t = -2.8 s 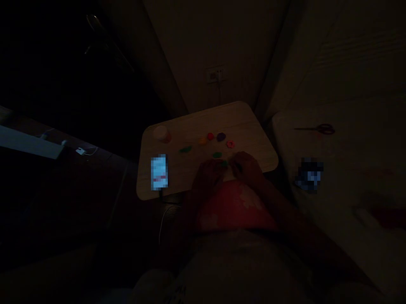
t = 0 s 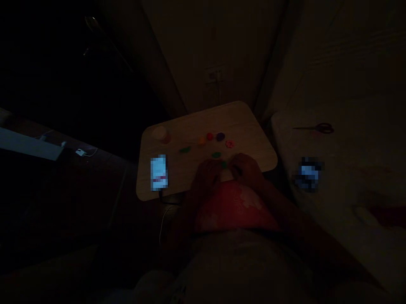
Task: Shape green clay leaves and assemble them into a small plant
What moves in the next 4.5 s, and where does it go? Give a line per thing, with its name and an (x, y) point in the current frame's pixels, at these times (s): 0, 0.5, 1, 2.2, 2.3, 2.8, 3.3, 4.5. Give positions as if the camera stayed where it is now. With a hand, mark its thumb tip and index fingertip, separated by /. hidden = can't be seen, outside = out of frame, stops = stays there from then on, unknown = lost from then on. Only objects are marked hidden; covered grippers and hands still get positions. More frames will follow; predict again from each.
green clay leaf: (223, 165) (224, 165) (223, 164) (207, 155) (206, 155) (208, 156) (209, 157) hidden
elongated green clay lump: (185, 149) (185, 149) (185, 149) (185, 149) (185, 149) (185, 149) (185, 149) (210, 162)
thin blue sculpting tool: (236, 167) (237, 167) (240, 158) (239, 158) (239, 158) (240, 159) (239, 159) (234, 162)
left hand: (219, 176)/(226, 166) (218, 176)/(225, 167) (222, 167)/(222, 160) (206, 158)/(208, 147) (205, 158)/(208, 147) (206, 165)/(210, 157) (209, 170)/(212, 159) (214, 162)/(214, 160)
right hand: (231, 167)/(229, 169) (232, 166)/(231, 169) (237, 157)/(235, 157) (236, 159)/(234, 160) (236, 160)/(234, 160) (236, 160)/(234, 160) (236, 160)/(234, 161) (221, 163)/(219, 159)

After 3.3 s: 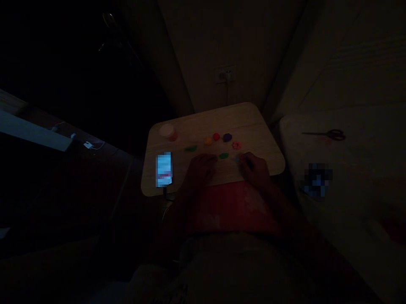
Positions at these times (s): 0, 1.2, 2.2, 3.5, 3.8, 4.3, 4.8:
elongated green clay lump: (191, 149) (216, 162) (218, 168) (199, 158) (197, 153) (198, 151) (199, 150)
left hand: (214, 169)/(217, 159) (219, 162)/(219, 160) (226, 170)/(224, 168) (204, 155)/(204, 156) (200, 152)/(201, 151) (199, 153)/(200, 149) (222, 162)/(222, 162)
right hand: (241, 161)/(239, 162) (227, 164)/(224, 159) (226, 167)/(225, 165) (233, 161)/(232, 160) (232, 161)/(231, 159) stops

